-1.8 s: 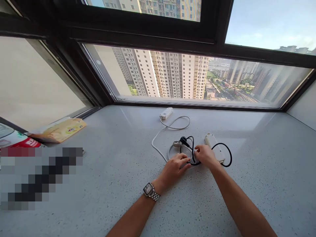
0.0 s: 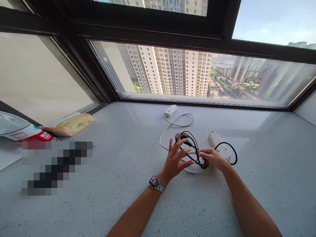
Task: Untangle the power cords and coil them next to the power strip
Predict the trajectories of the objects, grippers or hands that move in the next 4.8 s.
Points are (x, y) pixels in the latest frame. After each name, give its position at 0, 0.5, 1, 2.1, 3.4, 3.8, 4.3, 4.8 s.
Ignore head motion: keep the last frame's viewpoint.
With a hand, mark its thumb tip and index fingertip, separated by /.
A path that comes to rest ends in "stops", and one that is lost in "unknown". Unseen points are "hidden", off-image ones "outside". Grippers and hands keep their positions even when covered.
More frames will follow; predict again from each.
cream power strip with black cord: (217, 145) (218, 145) (220, 145) (219, 145) (220, 153) (218, 145) stops
left hand: (194, 161)/(190, 152) (183, 154)/(183, 141) (181, 151)/(182, 145) (205, 154)/(201, 139) (157, 135)/(153, 138) (163, 124)/(164, 128) (165, 142)/(162, 137) (195, 151)/(192, 143)
right hand: (197, 153)/(195, 159) (196, 166)/(193, 169) (208, 141)/(204, 144) (253, 34)/(254, 57) (209, 138)/(210, 141) (227, 165)/(227, 172) (264, 163)/(262, 166) (217, 198)/(212, 188)

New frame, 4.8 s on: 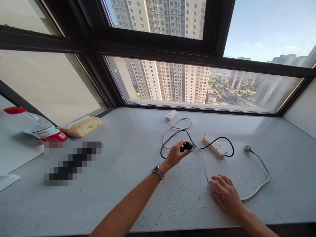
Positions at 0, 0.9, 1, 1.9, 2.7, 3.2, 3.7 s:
cream power strip with black cord: (214, 145) (212, 143) (216, 145) (215, 145) (196, 161) (212, 172) (210, 188)
right hand: (211, 192)/(207, 183) (210, 141)/(211, 145) (221, 127)/(219, 133) (209, 157)/(213, 161) (190, 177)/(194, 148) (213, 174)/(209, 169) (213, 188)/(207, 173)

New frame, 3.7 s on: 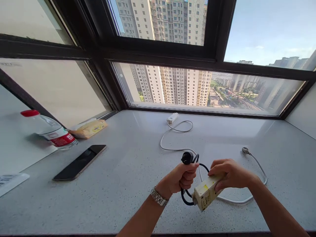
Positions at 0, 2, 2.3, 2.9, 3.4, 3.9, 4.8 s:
cream power strip with black cord: (209, 190) hidden (282, 161) stops
white power strip with grey cord: (172, 118) (172, 118) (172, 118) (172, 118) (177, 151) (170, 119) (170, 119)
left hand: (197, 163)/(183, 172) (195, 155)/(196, 150) (187, 155)/(189, 156) (191, 157)/(193, 159) (158, 83)/(168, 96) (195, 133)/(191, 145) (196, 144)/(187, 146)

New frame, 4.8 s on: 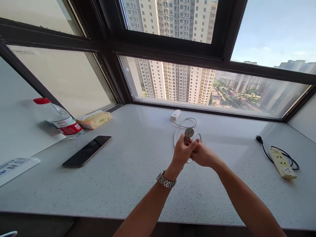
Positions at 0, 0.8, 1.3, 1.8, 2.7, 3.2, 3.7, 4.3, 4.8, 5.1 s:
white power strip with grey cord: (175, 115) (181, 128) (196, 144) (195, 144) (244, 169) (224, 162) (227, 162) (224, 155) (195, 155) (196, 155)
right hand: (188, 154)/(191, 158) (201, 160)/(211, 164) (187, 167)/(194, 167) (197, 164)/(203, 170) (220, 139)/(224, 144) (227, 130)/(224, 136) (190, 178)/(195, 178) (201, 174)/(200, 176) (182, 194)/(189, 186) (180, 193)/(181, 177)

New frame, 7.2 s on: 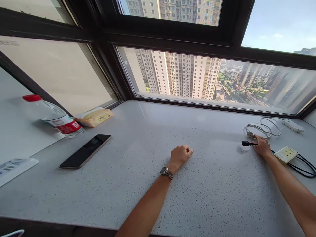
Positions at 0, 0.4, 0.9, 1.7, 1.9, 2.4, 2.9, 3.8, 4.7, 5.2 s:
cream power strip with black cord: (286, 155) (285, 155) (260, 151) (263, 161) (253, 150) (275, 161) (301, 162) (299, 165) (302, 166) (304, 161)
white power strip with grey cord: (293, 126) (293, 126) (311, 131) hidden hidden outside (308, 127) (294, 125) (299, 127) (296, 126)
left hand: (193, 149)/(188, 156) (195, 150)/(191, 156) (211, 157)/(209, 153) (135, 130)/(134, 148) (107, 132)/(106, 147) (92, 140)/(88, 151) (107, 148)/(101, 158) (205, 139)/(202, 132) (213, 162)/(210, 163) (208, 166)/(202, 168)
right hand: (253, 140)/(253, 135) (250, 138)/(251, 137) (195, 155)/(193, 153) (215, 147)/(214, 142) (226, 147)/(225, 143) (249, 144)/(250, 142) (269, 149)/(268, 151) (248, 174)/(247, 159) (229, 152)/(230, 155) (265, 154)/(273, 162)

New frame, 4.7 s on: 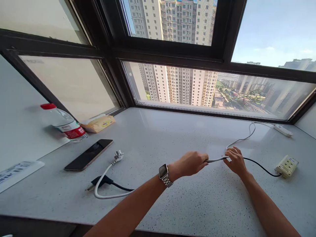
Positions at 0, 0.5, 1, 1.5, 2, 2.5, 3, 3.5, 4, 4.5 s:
cream power strip with black cord: (287, 167) (292, 163) (286, 157) (282, 158) (262, 156) (268, 156) (263, 159) stops
white power strip with grey cord: (282, 130) (282, 130) (281, 129) (284, 129) (283, 129) (283, 131) (276, 130) (276, 131) (274, 129) (273, 129)
left hand: (207, 164)/(204, 166) (204, 169)/(198, 172) (212, 149)/(205, 156) (227, 118)/(219, 133) (215, 113)/(204, 121) (223, 156)/(209, 156) (208, 173)/(206, 183) (213, 216)/(204, 220) (191, 144)/(187, 152) (196, 150)/(191, 159)
right hand: (224, 155)/(225, 159) (258, 157)/(267, 165) (222, 163)/(227, 144) (200, 174)/(195, 170) (238, 172)/(237, 173) (239, 125)/(239, 126) (225, 137)/(226, 139) (213, 153)/(216, 153) (220, 150)/(218, 159) (213, 156)/(209, 163)

